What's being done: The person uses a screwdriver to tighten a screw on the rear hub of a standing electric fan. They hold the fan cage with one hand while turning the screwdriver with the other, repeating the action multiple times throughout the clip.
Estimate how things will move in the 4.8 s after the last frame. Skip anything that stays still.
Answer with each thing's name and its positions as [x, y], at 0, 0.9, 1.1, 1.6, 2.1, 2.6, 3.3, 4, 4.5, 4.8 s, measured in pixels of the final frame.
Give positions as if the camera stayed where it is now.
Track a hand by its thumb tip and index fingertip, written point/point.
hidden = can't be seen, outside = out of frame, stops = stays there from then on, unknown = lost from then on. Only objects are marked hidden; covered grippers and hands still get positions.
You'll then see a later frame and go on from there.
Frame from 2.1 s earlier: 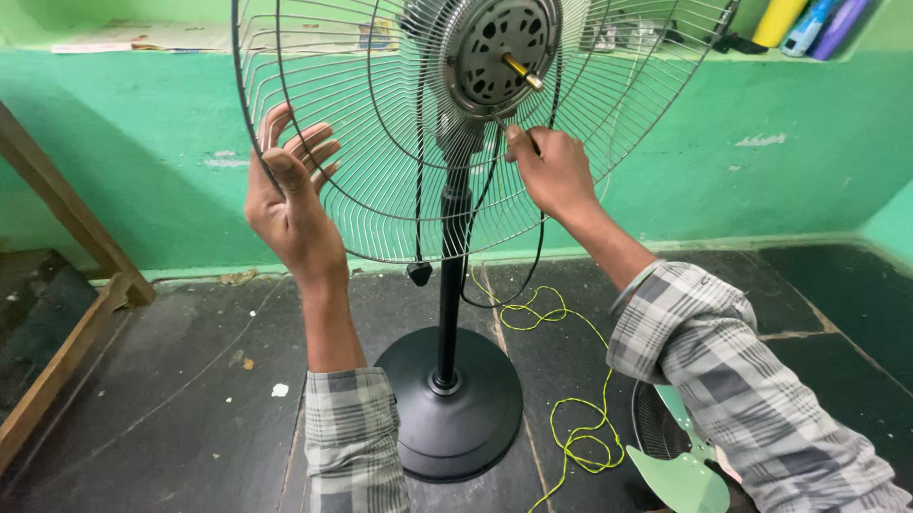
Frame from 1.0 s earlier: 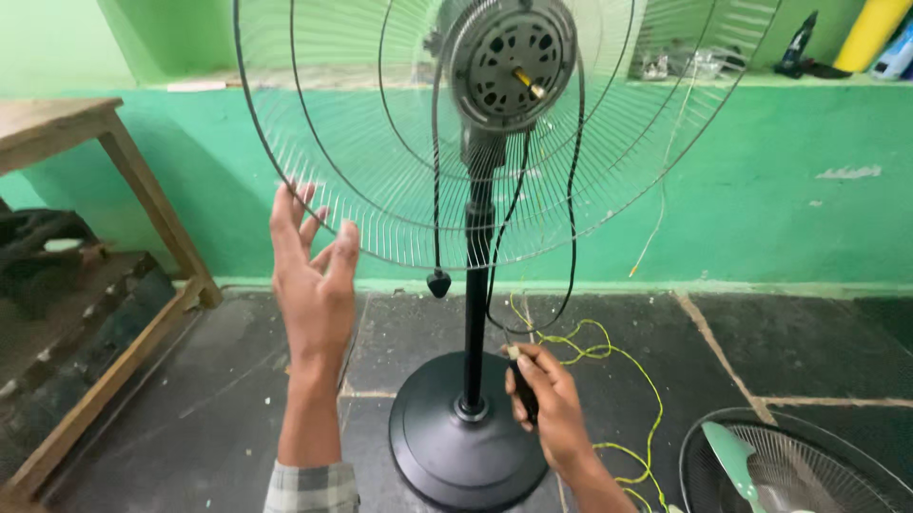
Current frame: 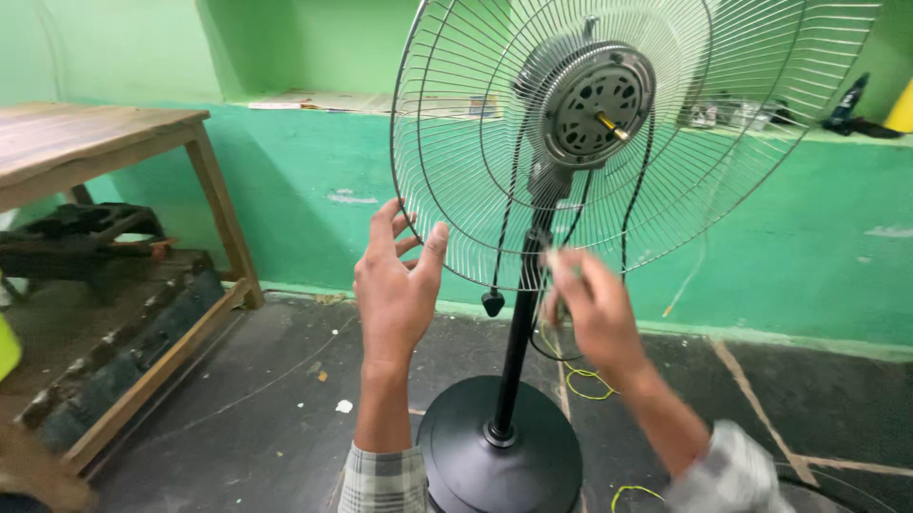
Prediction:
black-handled screwdriver: [556, 274] [566, 142] [568, 143] [563, 141] [580, 154] [570, 144] [574, 155] [576, 162] [580, 162] [571, 153]
left hand: [443, 226]/[396, 199] [436, 223]/[397, 195] [436, 222]/[396, 195] [436, 225]/[397, 196] [426, 218]/[401, 209] [422, 232]/[407, 190] [418, 230]/[404, 190] [419, 232]/[405, 189] [420, 240]/[412, 201] [421, 243]/[415, 203]
right hand: [561, 268]/[545, 269] [560, 139]/[561, 149] [560, 139]/[562, 149] [557, 140]/[554, 150] [573, 126]/[558, 150] [553, 137]/[566, 142] [570, 128]/[550, 151] [575, 134]/[555, 157] [573, 134]/[554, 159] [568, 135]/[555, 161]

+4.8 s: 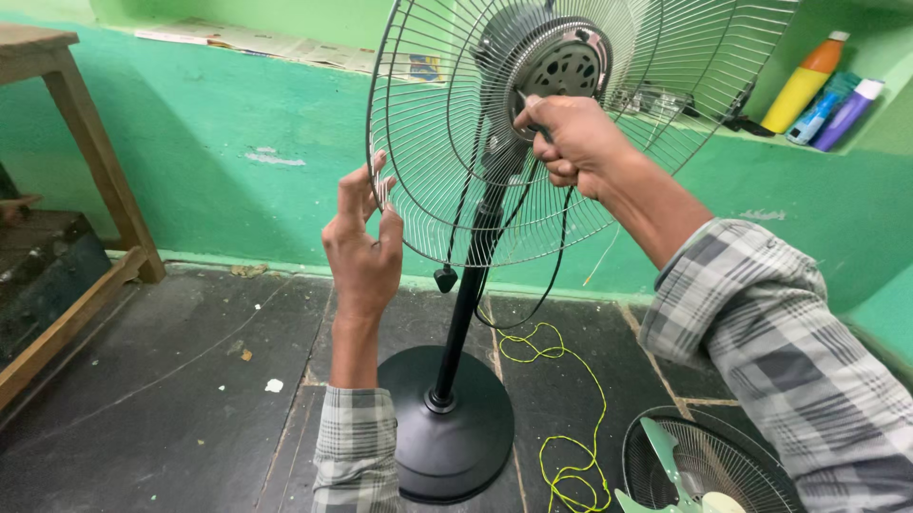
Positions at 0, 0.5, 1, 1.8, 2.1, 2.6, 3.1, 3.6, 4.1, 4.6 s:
black-handled screwdriver: [536, 120] [536, 104] [546, 105] [547, 100] [546, 105] [542, 103] [531, 163] [514, 344] [532, 286] [528, 122]
left hand: [384, 208]/[378, 162] [384, 205]/[372, 160] [381, 203]/[371, 161] [380, 203]/[370, 161] [381, 203]/[373, 161] [382, 199]/[373, 156] [382, 200]/[374, 158] [394, 206]/[364, 153] [400, 198]/[366, 143] [395, 193]/[362, 147]
right hand: [535, 101]/[519, 127] [536, 110]/[563, 120] [530, 112]/[566, 104] [530, 107]/[567, 101] [529, 103]/[561, 108] [528, 106]/[565, 112] [529, 102]/[560, 121] [518, 317]/[517, 359] [537, 282]/[513, 282] [526, 115]/[511, 119]

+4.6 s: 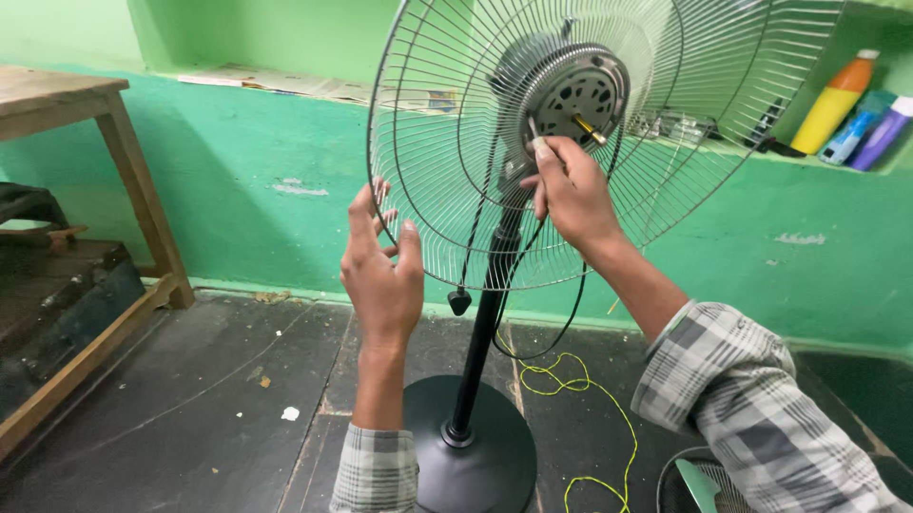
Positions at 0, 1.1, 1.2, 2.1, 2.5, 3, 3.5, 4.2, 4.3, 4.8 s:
black-handled screwdriver: [542, 151] [563, 155] [550, 139] [549, 128] [566, 154] [510, 471] hidden hidden hidden hidden
right hand: [540, 145]/[526, 149] [556, 130]/[544, 160] [545, 132]/[549, 150] [549, 127]/[584, 136] [545, 160]/[578, 137] [499, 476]/[508, 475] [470, 448]/[475, 441] [557, 166]/[570, 168] stops

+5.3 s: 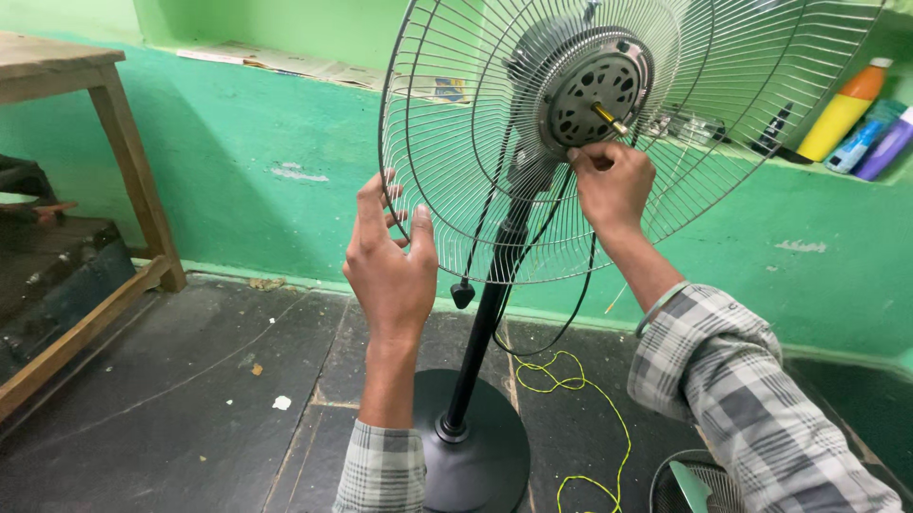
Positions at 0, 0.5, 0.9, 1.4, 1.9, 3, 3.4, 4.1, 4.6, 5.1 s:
left hand: [423, 208]/[391, 173] [422, 208]/[390, 171] [422, 207]/[390, 172] [423, 208]/[394, 174] [425, 210]/[389, 171] [573, 166]/[569, 166] [588, 159]/[577, 167] stops
right hand: [574, 152]/[580, 154] [572, 153]/[581, 159] [573, 153]/[582, 153] [569, 155]/[581, 160] [568, 166]/[568, 167] [611, 126]/[599, 150] [606, 117]/[596, 139] [610, 108]/[598, 131] stops

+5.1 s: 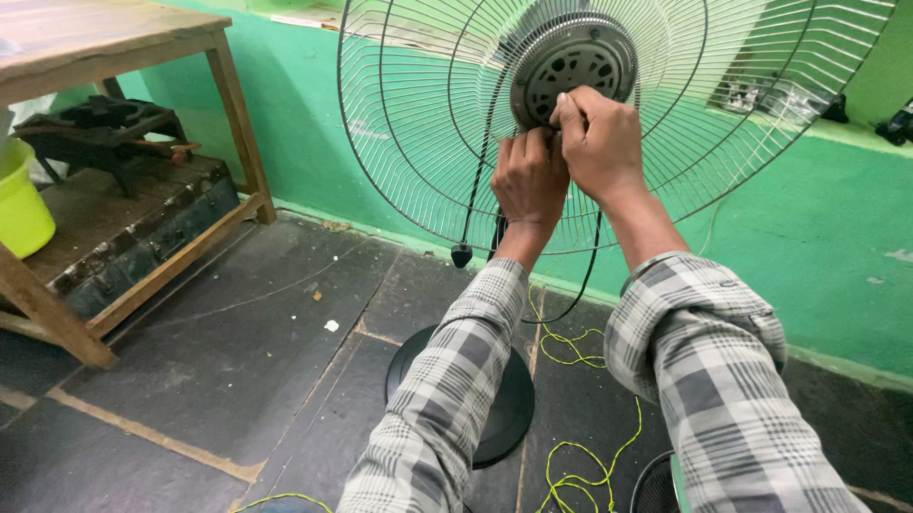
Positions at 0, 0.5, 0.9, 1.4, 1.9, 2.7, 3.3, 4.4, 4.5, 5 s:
right hand: [562, 93]/[560, 115] [565, 92]/[564, 115] [560, 94]/[561, 111] [564, 95]/[568, 117] [559, 111]/[574, 124] stops

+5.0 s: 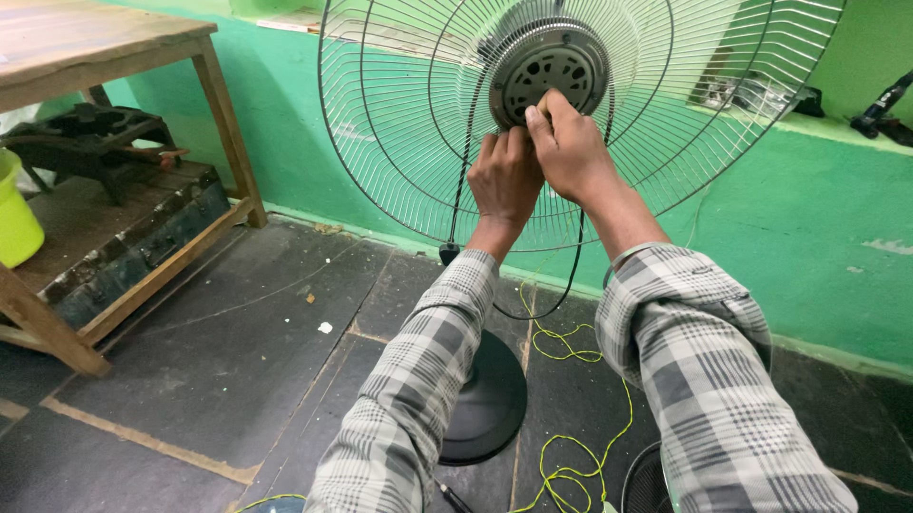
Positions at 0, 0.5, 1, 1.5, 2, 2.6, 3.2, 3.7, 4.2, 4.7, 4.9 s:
left hand: [533, 138]/[524, 148] [533, 137]/[525, 145] [530, 142]/[524, 148] [517, 153]/[506, 152] [405, 138]/[382, 114] [365, 123]/[352, 111] [368, 120]/[355, 116] [368, 121]/[355, 118] stops
right hand: [532, 111]/[543, 124] [530, 110]/[542, 121] [529, 113]/[542, 124] [535, 107]/[544, 110] [525, 139]/[536, 142] [524, 139]/[531, 140] [522, 133]/[529, 137] [509, 151]/[515, 141] [519, 134]/[527, 140] [520, 152]/[514, 148] [517, 143]/[531, 141]

